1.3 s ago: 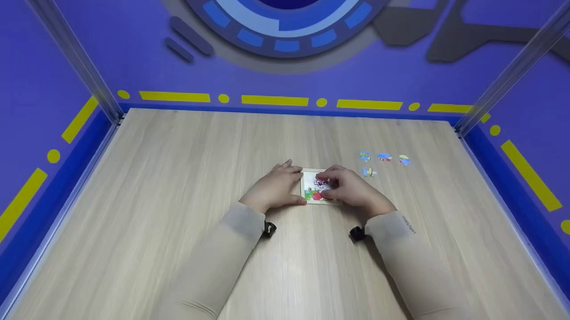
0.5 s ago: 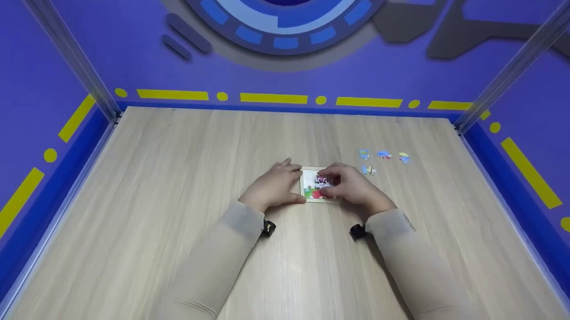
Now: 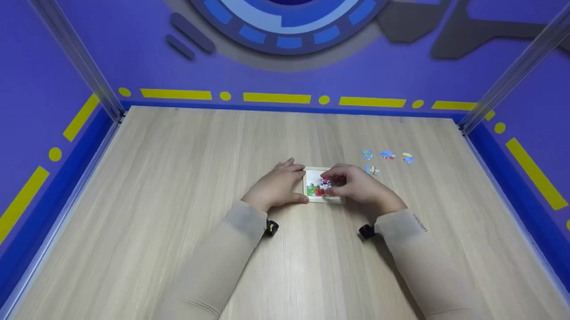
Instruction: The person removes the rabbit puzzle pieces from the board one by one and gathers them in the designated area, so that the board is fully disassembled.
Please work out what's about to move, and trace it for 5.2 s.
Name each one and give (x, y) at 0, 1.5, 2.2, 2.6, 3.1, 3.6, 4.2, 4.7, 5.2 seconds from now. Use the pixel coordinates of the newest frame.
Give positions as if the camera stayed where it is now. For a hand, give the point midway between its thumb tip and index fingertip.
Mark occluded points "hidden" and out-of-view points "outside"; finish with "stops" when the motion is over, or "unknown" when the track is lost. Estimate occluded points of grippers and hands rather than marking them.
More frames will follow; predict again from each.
rabbit face puzzle piece: (326, 184) (391, 169) stops
right hand: (325, 189) (391, 173) (393, 175) (391, 174) (374, 160) (343, 174) (334, 184) (334, 188) (335, 189)

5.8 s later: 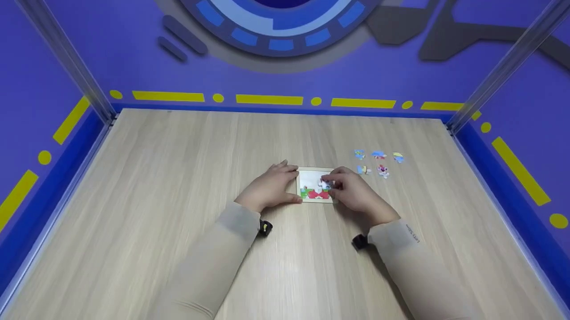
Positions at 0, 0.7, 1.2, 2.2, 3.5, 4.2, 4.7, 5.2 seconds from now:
pale blue and white puzzle piece: (325, 184) (328, 183) (335, 177) (398, 171) (399, 173) stops
right hand: (329, 187) (330, 186) (338, 179) (400, 173) (400, 174) (360, 168) (331, 169) (317, 182)

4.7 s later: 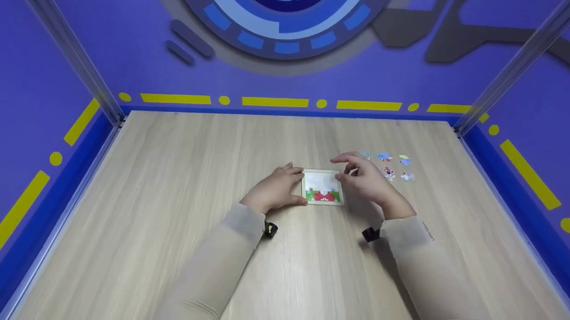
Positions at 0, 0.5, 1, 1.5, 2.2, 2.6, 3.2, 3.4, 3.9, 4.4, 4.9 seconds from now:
green corner puzzle piece: (310, 195) (310, 195) (310, 195) (311, 195) (311, 193) (311, 194) (314, 193) (314, 194) (331, 190) (356, 187) (369, 193)
right hand: (337, 171) (322, 184) (317, 194) (316, 196) (316, 196) (314, 197) (319, 195) (319, 195) (336, 191) (360, 188) (372, 194)

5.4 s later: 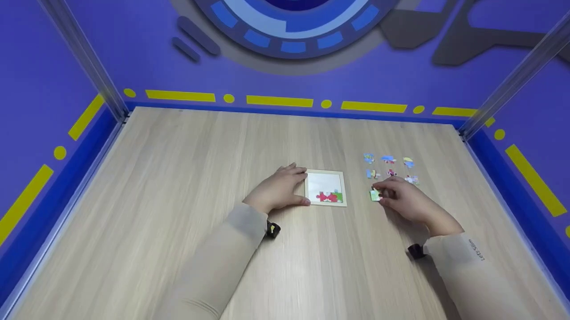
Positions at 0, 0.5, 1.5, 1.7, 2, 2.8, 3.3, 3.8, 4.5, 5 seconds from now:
red puzzle piece: (325, 197) (325, 197) (325, 197) (325, 197) (325, 197) (324, 197) (324, 196) (324, 196) (326, 192) (338, 192)
right hand: (378, 196) (378, 192) (336, 179) (333, 184) (332, 190) (327, 199) (327, 198) (326, 201) (329, 194) (342, 193)

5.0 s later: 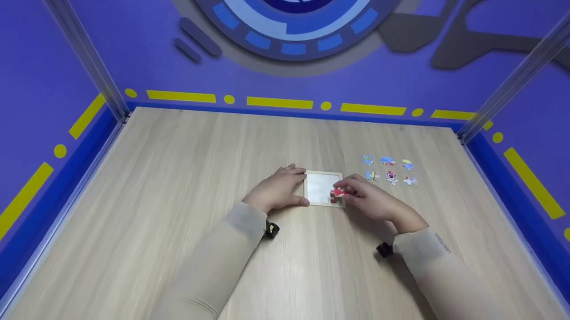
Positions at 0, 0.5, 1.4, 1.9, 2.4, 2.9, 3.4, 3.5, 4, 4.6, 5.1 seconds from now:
red puzzle piece: (338, 193) (374, 193) (397, 198) stops
right hand: (341, 194) (374, 196) (397, 200) (398, 199) (381, 183) (362, 175) (343, 190) (342, 192) stops

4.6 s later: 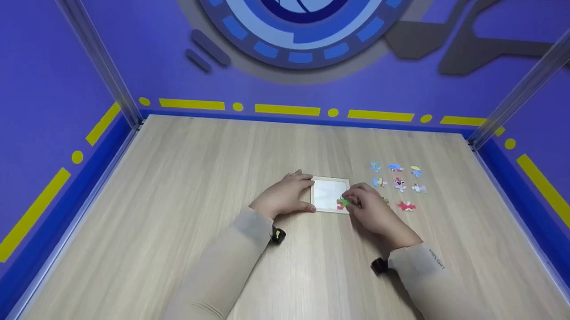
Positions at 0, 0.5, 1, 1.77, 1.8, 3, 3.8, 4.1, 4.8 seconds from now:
green and red corner puzzle piece: (343, 204) (343, 203) (344, 203) (348, 197) (350, 196) (429, 196) (428, 206) stops
right hand: (348, 204) (348, 203) (343, 205) (350, 197) (351, 197) (421, 198) (423, 208) stops

